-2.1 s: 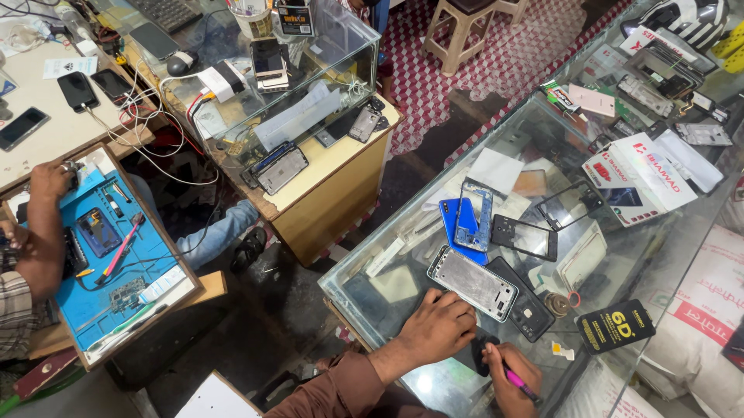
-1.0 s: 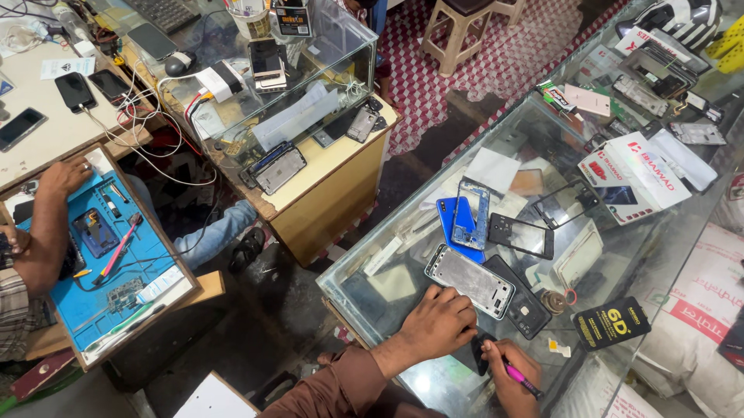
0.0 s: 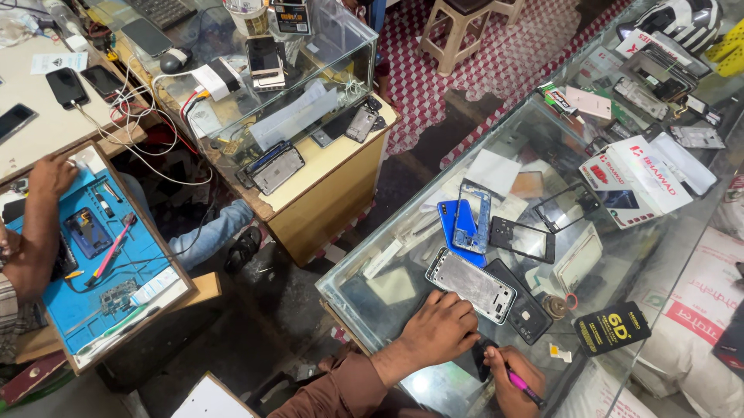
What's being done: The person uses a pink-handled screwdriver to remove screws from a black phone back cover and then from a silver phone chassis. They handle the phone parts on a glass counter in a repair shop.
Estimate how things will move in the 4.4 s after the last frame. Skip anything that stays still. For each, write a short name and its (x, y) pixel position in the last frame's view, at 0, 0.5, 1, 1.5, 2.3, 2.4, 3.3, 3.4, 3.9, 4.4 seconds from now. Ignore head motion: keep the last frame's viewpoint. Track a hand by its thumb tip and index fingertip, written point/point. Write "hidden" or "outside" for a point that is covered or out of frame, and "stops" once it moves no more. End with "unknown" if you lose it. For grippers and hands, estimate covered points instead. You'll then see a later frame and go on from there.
pink-handled screwdriver: (518, 382) (521, 383) (518, 382) (518, 381) (517, 372) (518, 372) (520, 374) (525, 372) (527, 402) (521, 411)
left hand: (474, 341)/(467, 332) (476, 342)/(468, 332) (475, 342)/(468, 330) (475, 340)/(467, 331) (471, 347)/(473, 342) (471, 347)/(472, 340) (472, 351)/(470, 344) (473, 349)/(472, 343) (460, 359)/(460, 346) (454, 388)/(459, 352)
right hand: (490, 345)/(492, 354) (495, 345)/(490, 351) (494, 344)/(490, 350) (489, 348)/(487, 350) (487, 354)/(485, 343) (489, 352)/(487, 342) (489, 350)/(486, 341) (495, 348)/(490, 341) (497, 381)/(503, 372) (489, 391)/(494, 383)

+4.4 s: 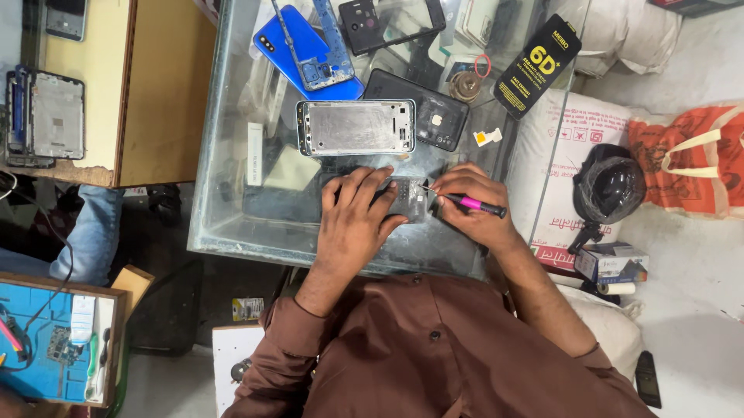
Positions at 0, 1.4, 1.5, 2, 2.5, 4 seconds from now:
pink-handled screwdriver: (471, 203) (481, 189) (480, 187) (475, 194) (420, 157) (449, 149)
left hand: (404, 222)/(394, 188) (400, 207)/(382, 167) (383, 187)/(358, 147) (340, 157)/(305, 95) (343, 159)/(310, 90) (332, 134)/(318, 130)
right hand: (438, 202)/(438, 194) (453, 187)/(449, 163) (453, 186)/(449, 162) (453, 180)/(447, 172) (394, 162)/(399, 127) (422, 147)/(426, 127)

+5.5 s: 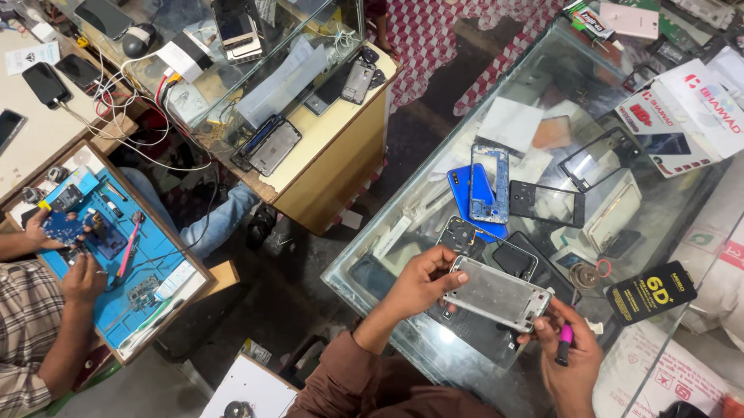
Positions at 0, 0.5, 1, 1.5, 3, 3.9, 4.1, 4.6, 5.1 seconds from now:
pink-handled screwdriver: (566, 334) (539, 343) (551, 348) (556, 344) hidden hidden (563, 347) (569, 344) (542, 329)
silver phone chassis: (496, 294) (482, 287) (516, 311) (510, 302) (515, 289) (514, 288) (514, 293) (533, 297) (499, 284)
left hand: (462, 278)/(459, 272) (494, 312)/(503, 277) (522, 315)/(516, 277) outside (504, 389)/(524, 384) outside/(509, 385) (473, 411)/(485, 385) (456, 398)/(514, 368) (509, 294)/(520, 259)
right hand: (540, 323)/(549, 299) (510, 331)/(519, 318) (528, 330)/(529, 317) (531, 319)/(539, 300) (523, 309)/(528, 283) (525, 314)/(530, 286) (525, 318)/(528, 288) (546, 309)/(549, 295) (515, 308)/(525, 289)

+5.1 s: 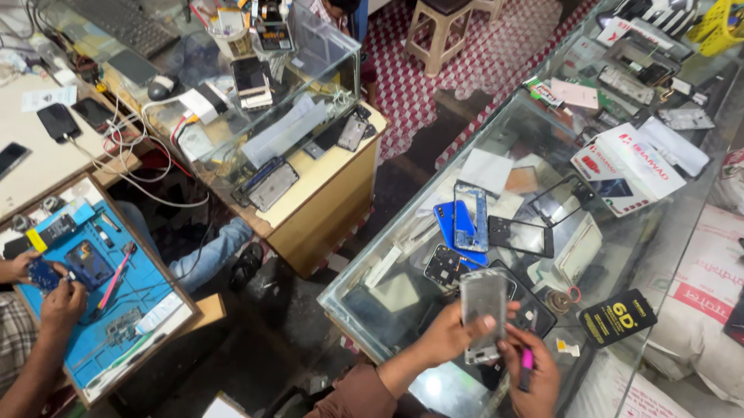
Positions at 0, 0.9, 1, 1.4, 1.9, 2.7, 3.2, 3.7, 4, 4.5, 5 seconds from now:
pink-handled screwdriver: (527, 360) (503, 364) (509, 363) (513, 371) (511, 377) (501, 377) (499, 377) (500, 373) (514, 370) (517, 370) (520, 350)
silver phone chassis: (484, 315) (442, 304) (442, 304) (441, 305) (431, 299) (428, 295) (426, 294) (426, 295) (423, 294) (433, 298) (456, 305)
left hand: (493, 318)/(501, 288) (416, 282)/(461, 285) (414, 282)/(460, 285) (413, 283)/(459, 288) (400, 278)/(450, 282) (396, 278)/(445, 277) (392, 277)/(443, 276) (394, 278)/(442, 276) (389, 276)/(439, 273) (398, 279)/(449, 276) (444, 295)/(477, 289)
right hand: (499, 339)/(508, 321) (481, 346)/(484, 333) (484, 346)/(486, 335) (489, 352)/(484, 347) (486, 354)/(481, 351) (478, 351)/(470, 339) (473, 351)/(468, 340) (475, 350)/(469, 338) (490, 350)/(477, 336) (498, 364)/(477, 334) (487, 337)/(496, 324)

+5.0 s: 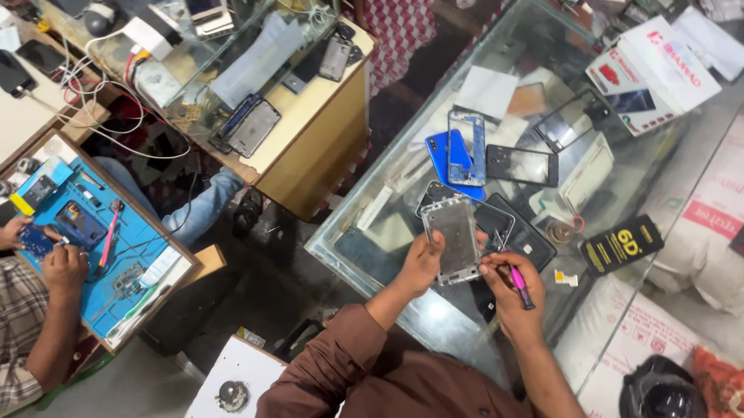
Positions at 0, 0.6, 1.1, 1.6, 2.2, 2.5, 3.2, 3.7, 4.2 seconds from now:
pink-handled screwdriver: (517, 279) (523, 289) (494, 301) (472, 326) (467, 322) (468, 322) (474, 322) (472, 320) (476, 310)
silver phone chassis: (452, 239) (462, 240) (459, 218) (440, 220) (444, 227) (446, 228) (448, 231) (449, 231) (457, 226)
left hand: (436, 232)/(474, 222) (472, 249)/(472, 216) (468, 246)/(463, 199) (405, 220)/(465, 222) (419, 223)/(466, 218) (421, 225)/(471, 231) (423, 229)/(468, 225) (424, 229)/(469, 226) (430, 223)/(473, 226)
right hand: (484, 268)/(493, 254) (488, 279)/(497, 265) (467, 278)/(475, 264) (447, 306)/(454, 290) (442, 305)/(446, 290) (442, 305)/(446, 290) (446, 306)/(450, 292) (445, 305)/(448, 291) (453, 293)/(453, 283)

